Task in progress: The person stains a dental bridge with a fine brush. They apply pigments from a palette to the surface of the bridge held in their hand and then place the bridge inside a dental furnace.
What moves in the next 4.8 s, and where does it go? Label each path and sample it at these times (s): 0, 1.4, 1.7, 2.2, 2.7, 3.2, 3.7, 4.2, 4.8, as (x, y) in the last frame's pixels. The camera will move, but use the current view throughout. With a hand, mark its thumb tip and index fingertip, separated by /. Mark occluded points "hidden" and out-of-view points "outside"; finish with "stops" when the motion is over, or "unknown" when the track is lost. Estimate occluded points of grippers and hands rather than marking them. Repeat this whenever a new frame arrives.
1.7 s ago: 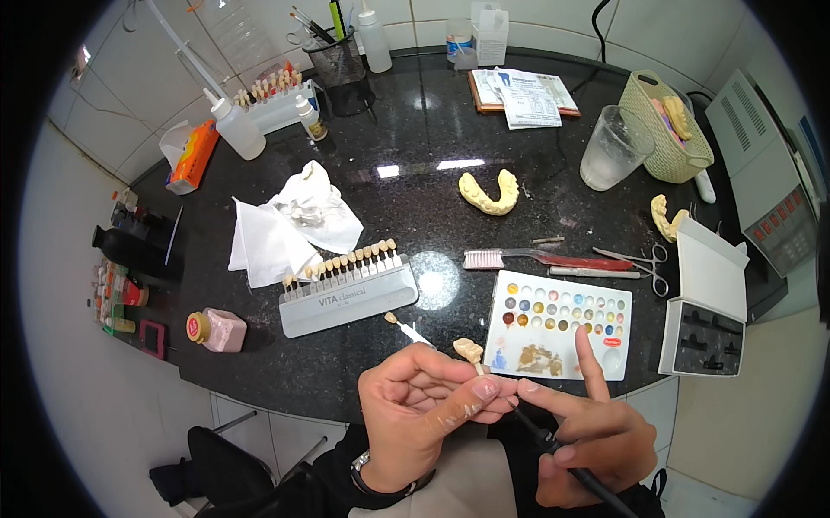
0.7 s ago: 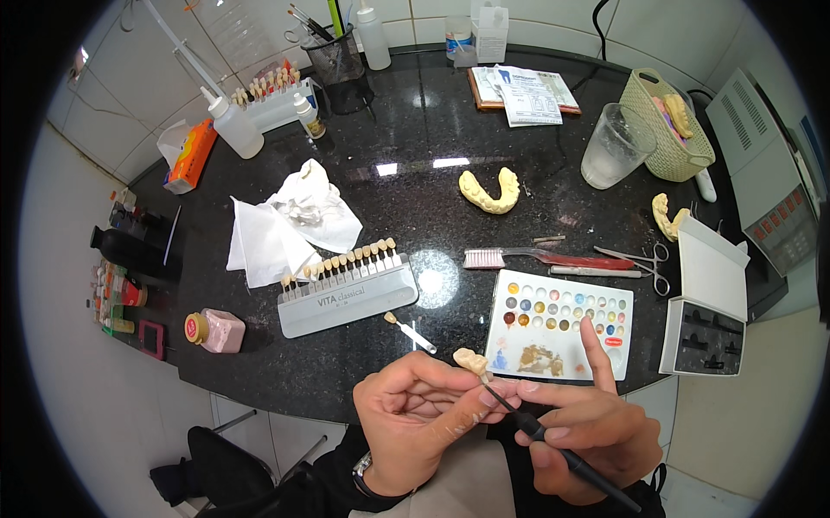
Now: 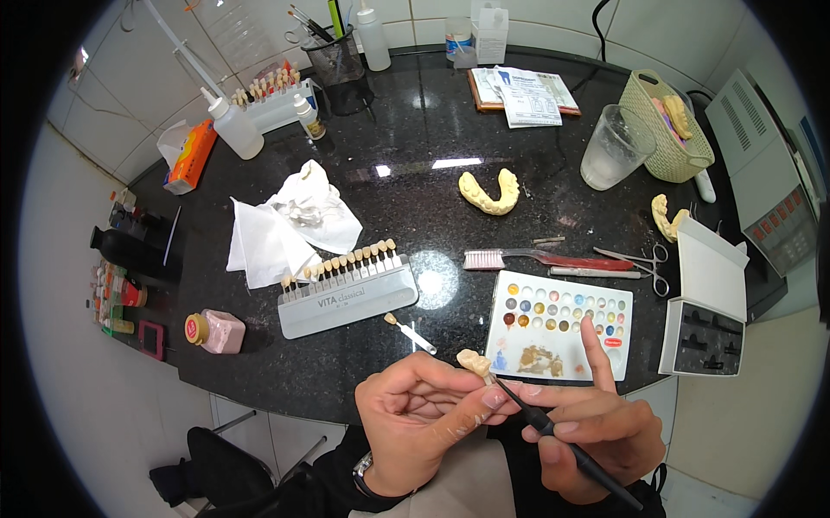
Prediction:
ivory dental bridge on a white peg: (475, 363) (471, 355) (476, 345) (477, 349) (473, 348) (474, 350) (474, 350) (471, 347) (461, 350)
fine black-handled brush: (565, 443) (565, 448) (551, 459) (550, 440) (545, 441) (546, 441) (546, 442) (562, 446) (548, 458)
left hand: (484, 392)/(473, 386) (483, 382)/(457, 384) (478, 369)/(460, 372) (488, 377)/(460, 375) (479, 379)/(464, 374) (481, 382)/(465, 376) (480, 384)/(471, 376) (482, 373)/(456, 376) (475, 369)/(448, 374)
right hand: (537, 436)/(575, 416) (535, 446)/(560, 438) (521, 452)/(545, 457) (522, 448)/(526, 444) (520, 447)/(537, 439) (518, 443)/(545, 438) (518, 435)/(550, 432) (532, 444)/(557, 435) (516, 456)/(532, 461)

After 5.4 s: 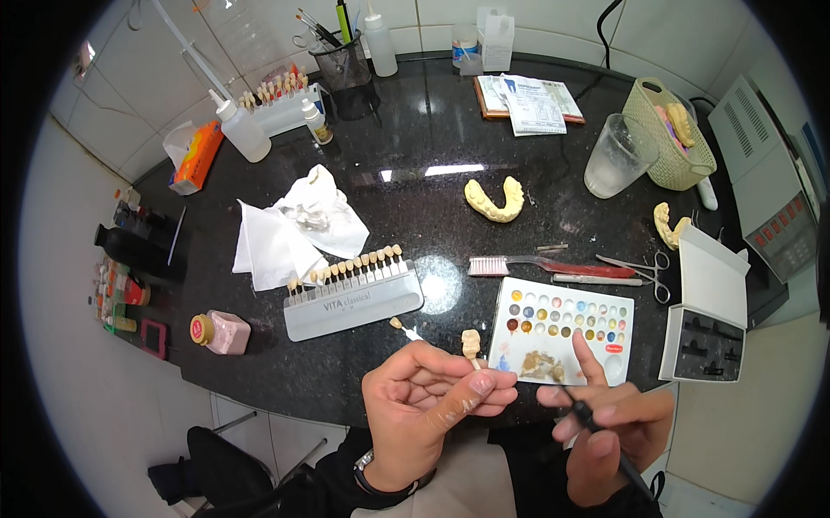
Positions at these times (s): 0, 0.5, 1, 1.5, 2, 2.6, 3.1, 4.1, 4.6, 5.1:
ivory dental bridge on a white peg: (471, 346) (461, 374) (470, 352) (484, 357) (475, 357) stops
fine black-handled brush: (604, 438) (572, 400) (638, 406) (584, 425) (555, 437) (556, 441) (563, 436) (560, 439) (558, 444) (563, 437)
left hand: (477, 367)/(456, 369) (477, 395)/(445, 396) (484, 375)/(464, 375) (479, 392)/(475, 384) (482, 384)/(459, 381) stops
right hand: (600, 460)/(611, 406) (484, 412)/(527, 377) (652, 409)/(611, 378) (562, 430)/(591, 403) (515, 429)/(558, 414) (520, 430)/(551, 416) (523, 426)/(554, 409) (517, 432)/(552, 415) stops

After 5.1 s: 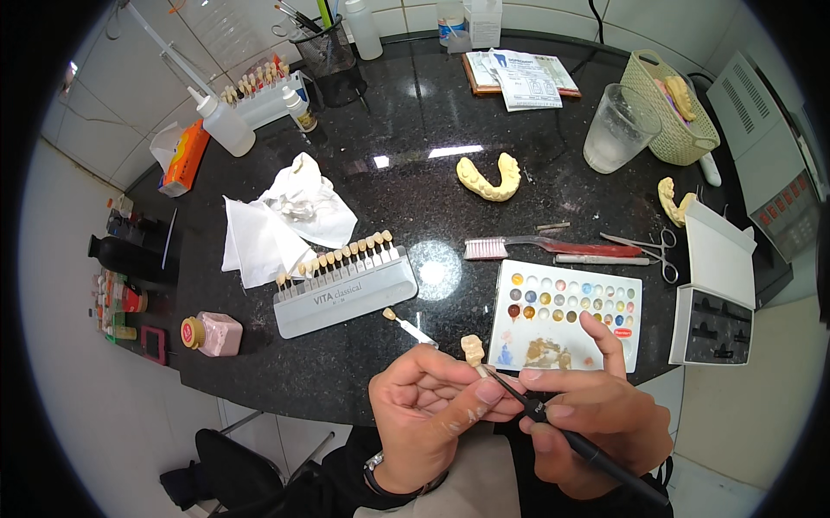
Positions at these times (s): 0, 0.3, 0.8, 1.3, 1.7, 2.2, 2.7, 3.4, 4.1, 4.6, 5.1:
ivory dental bridge on a white peg: (472, 351) (472, 349) (469, 347) (478, 343) (485, 330) (493, 326) (500, 329) stops
fine black-handled brush: (571, 436) (570, 439) (563, 441) (572, 437) (597, 409) (592, 399) (602, 419) (598, 413) (606, 406) stops
left hand: (485, 382)/(455, 376) (486, 380)/(455, 374) (471, 383)/(463, 375) (471, 378)/(466, 368) (466, 361)/(483, 364) (465, 357)/(489, 360) (485, 363)/(504, 364) (477, 363)/(497, 373) (479, 363)/(500, 374) (478, 362)/(496, 374) (476, 362)/(492, 376)
right hand: (518, 431)/(559, 413) (521, 432)/(557, 412) (513, 427)/(547, 414) (528, 420)/(562, 408) (566, 406)/(604, 381) (558, 380)/(586, 368) (566, 402)/(600, 392) (552, 395)/(580, 389) (564, 387)/(591, 379) (569, 385)/(597, 380) (564, 390)/(594, 380)

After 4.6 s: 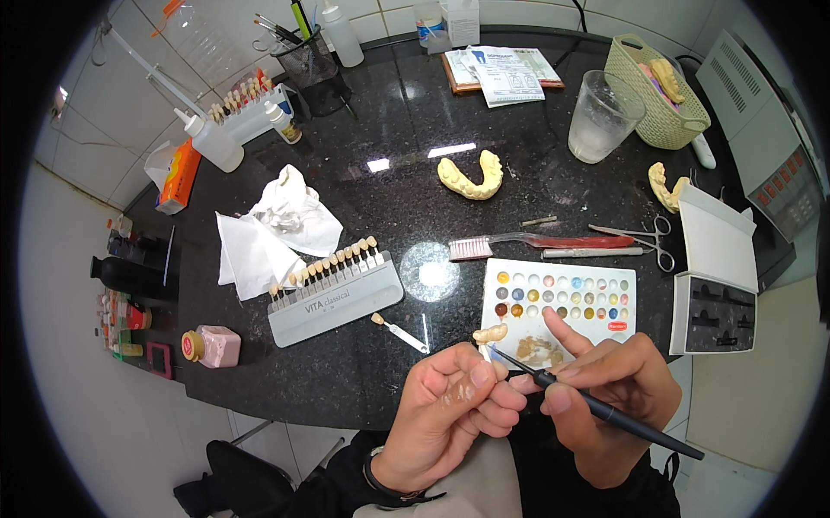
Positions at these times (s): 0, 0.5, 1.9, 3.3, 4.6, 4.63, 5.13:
fine black-handled brush: (594, 404) (592, 404) (595, 431) (570, 422) (579, 421) stops
right hand: (553, 385)/(584, 379) (548, 390)/(581, 378) (560, 422)/(593, 406) (527, 411)/(560, 400) (538, 408)/(570, 397) stops

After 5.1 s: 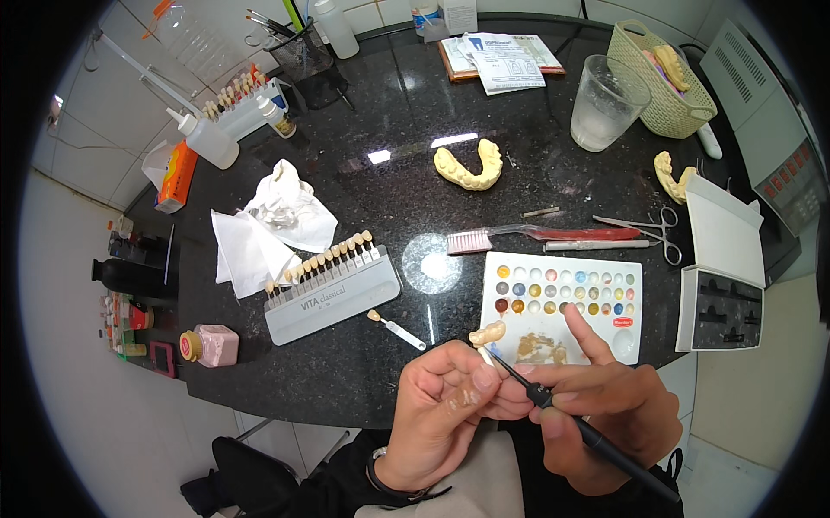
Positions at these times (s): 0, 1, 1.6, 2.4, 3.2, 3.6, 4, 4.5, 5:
ivory dental bridge on a white peg: (486, 334) (484, 326) (481, 328) (503, 345) (504, 346) stops
fine black-handled brush: (581, 426) (577, 447) (590, 453) (599, 395) (598, 386) (603, 386) stops
left hand: (471, 370)/(480, 374) (471, 365)/(482, 367) (475, 365)/(483, 365) (479, 379)/(493, 388) (484, 378)/(496, 393) stops
right hand: (539, 416)/(572, 401) (543, 440)/(556, 425) (546, 444)/(569, 427) (586, 392)/(598, 367) (574, 394)/(594, 364) (578, 395)/(596, 363) stops

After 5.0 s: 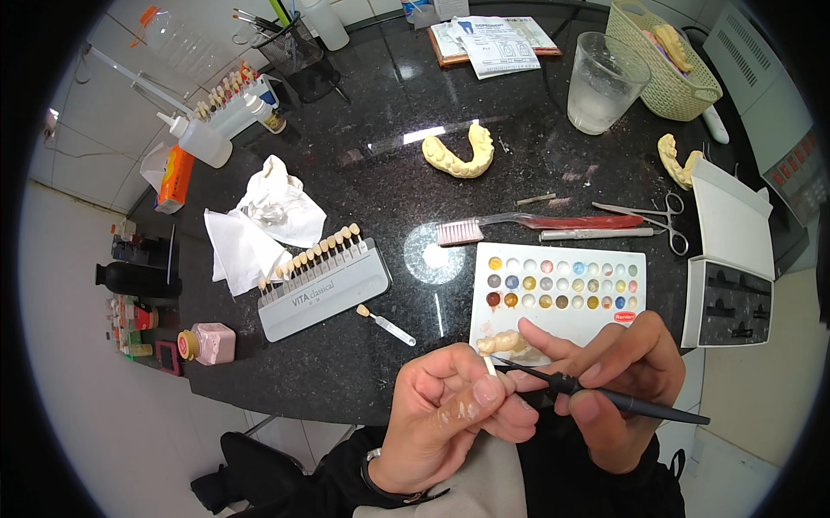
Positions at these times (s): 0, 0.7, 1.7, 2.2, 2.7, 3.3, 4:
ivory dental bridge on a white peg: (499, 343) (501, 343) (500, 344) (495, 346) (497, 349) (483, 339) (534, 430)
fine black-handled brush: (600, 395) (603, 394) (606, 391) (604, 397) (608, 398) (616, 399) (683, 447)
left hand: (477, 379)/(489, 392) (479, 380)/(491, 392) (482, 378)/(494, 391) (485, 383)/(492, 389) (488, 386)/(493, 389) (497, 365)/(487, 373) (499, 421)/(511, 421)
right hand: (572, 404)/(596, 370) (571, 405)/(595, 370) (580, 399)/(603, 366) (574, 402)/(598, 368) (581, 403)/(605, 368) (611, 383)/(617, 364) (696, 427)/(692, 407)

